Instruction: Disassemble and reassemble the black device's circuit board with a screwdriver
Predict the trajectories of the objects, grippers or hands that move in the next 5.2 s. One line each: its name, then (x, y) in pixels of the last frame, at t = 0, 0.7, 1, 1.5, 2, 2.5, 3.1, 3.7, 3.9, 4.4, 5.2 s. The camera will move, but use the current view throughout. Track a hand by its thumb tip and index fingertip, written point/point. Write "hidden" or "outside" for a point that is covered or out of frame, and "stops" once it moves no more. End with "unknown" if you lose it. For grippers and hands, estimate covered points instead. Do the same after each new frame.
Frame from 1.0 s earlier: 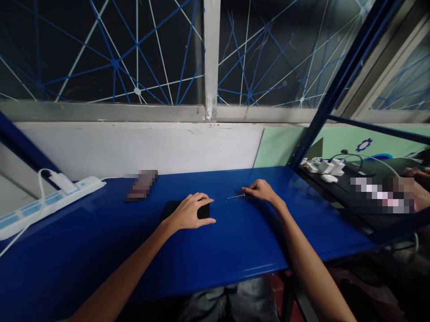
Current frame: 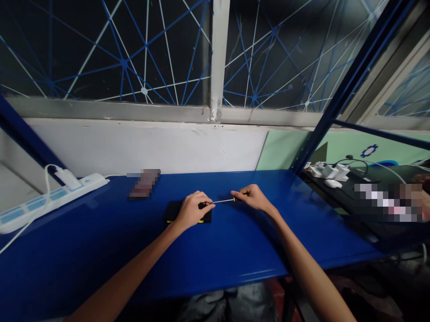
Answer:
black and yellow screwdriver: (232, 199) (232, 200) (232, 200) (233, 208) stops
left hand: (216, 204)/(214, 206) (214, 204)/(215, 205) (215, 204)/(217, 206) (213, 225)/(220, 199) (214, 223)/(219, 202) (214, 222)/(218, 201) (214, 220)/(218, 201) stops
right hand: (232, 193)/(242, 204) (232, 193)/(241, 203) (232, 193)/(240, 203) (232, 200)/(240, 209) (231, 201)/(238, 211) (233, 211)/(238, 209) (234, 207)/(238, 214) (235, 209)/(238, 208) (233, 204)/(240, 211) (234, 209)/(239, 215) (234, 217)/(236, 211)

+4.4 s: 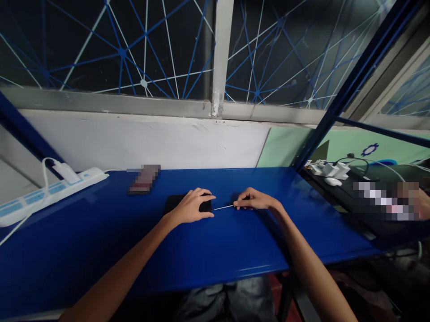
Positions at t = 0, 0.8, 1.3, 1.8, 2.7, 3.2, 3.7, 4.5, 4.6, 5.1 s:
right hand: (235, 205)/(239, 211) (234, 213)/(236, 208) (234, 211)/(235, 210) (232, 208)/(235, 209) (233, 206)/(238, 212) (233, 206)/(237, 211) (233, 208)/(237, 211) (232, 212)/(233, 209) (233, 214)/(234, 207) (230, 205)/(236, 215)

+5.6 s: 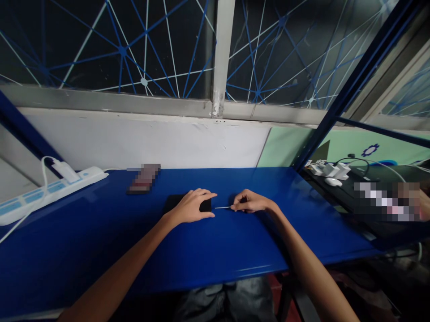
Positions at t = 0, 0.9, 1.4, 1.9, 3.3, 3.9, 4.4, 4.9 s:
left hand: (215, 216)/(218, 195) (212, 227)/(220, 195) (212, 227)/(220, 196) (212, 227)/(215, 200) (213, 224)/(214, 198) stops
right hand: (232, 209)/(237, 212) (230, 201)/(236, 210) (230, 201)/(236, 210) (232, 204)/(238, 207) (229, 205)/(236, 203) (230, 199)/(234, 204) (228, 205)/(233, 200) (230, 206)/(235, 201)

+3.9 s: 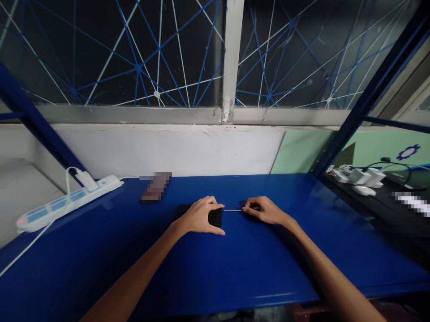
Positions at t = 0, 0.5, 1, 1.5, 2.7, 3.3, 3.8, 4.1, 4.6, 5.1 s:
black and yellow screwdriver: (243, 210) (243, 211) (243, 211) (243, 209) (243, 211) (243, 210) (243, 210) (243, 209) (243, 208) (248, 203)
left hand: (226, 237)/(226, 207) (225, 236)/(226, 207) (225, 235)/(226, 207) (226, 235)/(226, 206) (227, 221)/(230, 202) (223, 213)/(228, 207) (223, 213)/(229, 206) (223, 213)/(229, 206) (225, 219)/(227, 215) (227, 219)/(231, 210)
right hand: (243, 209)/(248, 214) (242, 216)/(246, 210) (244, 216)/(249, 211) (244, 212)/(249, 212) (244, 217)/(248, 211) (243, 211)/(250, 211) (243, 217)/(251, 210) (243, 210)/(250, 212) (245, 212)/(251, 209) (249, 207)/(255, 206)

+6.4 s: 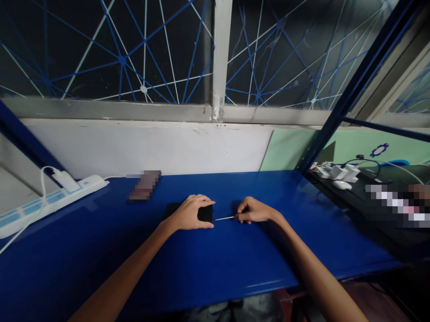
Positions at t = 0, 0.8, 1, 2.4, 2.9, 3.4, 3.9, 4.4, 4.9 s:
right hand: (238, 220)/(242, 225) (236, 223)/(242, 226) (234, 222)/(242, 224) (234, 210)/(238, 216) (234, 218)/(241, 216) (232, 213)/(243, 224) (232, 225)/(238, 216) (234, 221)/(241, 219) (233, 214)/(236, 216)

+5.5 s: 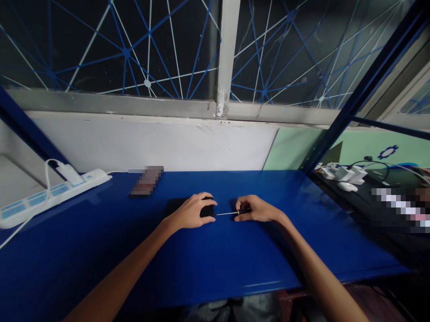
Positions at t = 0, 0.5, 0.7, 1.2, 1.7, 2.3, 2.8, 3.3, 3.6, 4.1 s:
black rectangular device: (191, 210) (191, 210) (192, 210) (191, 210) (191, 210) (191, 208) (199, 207) (200, 207) (192, 209) (191, 213)
black and yellow screwdriver: (236, 213) (236, 212) (236, 212) (236, 212) (237, 208) (243, 198) stops
left hand: (215, 220)/(219, 206) (214, 219)/(217, 218) (214, 219)/(217, 218) (215, 219)/(216, 218) (217, 212)/(217, 214) (215, 218)/(219, 195) (219, 215)/(221, 197) (213, 214)/(217, 194) (206, 210)/(208, 188) (189, 200)/(204, 194)
right hand: (236, 220)/(239, 214) (236, 221)/(242, 213) (234, 217)/(238, 213) (237, 219)/(242, 213) (238, 216)/(245, 210) (243, 204)/(250, 202) stops

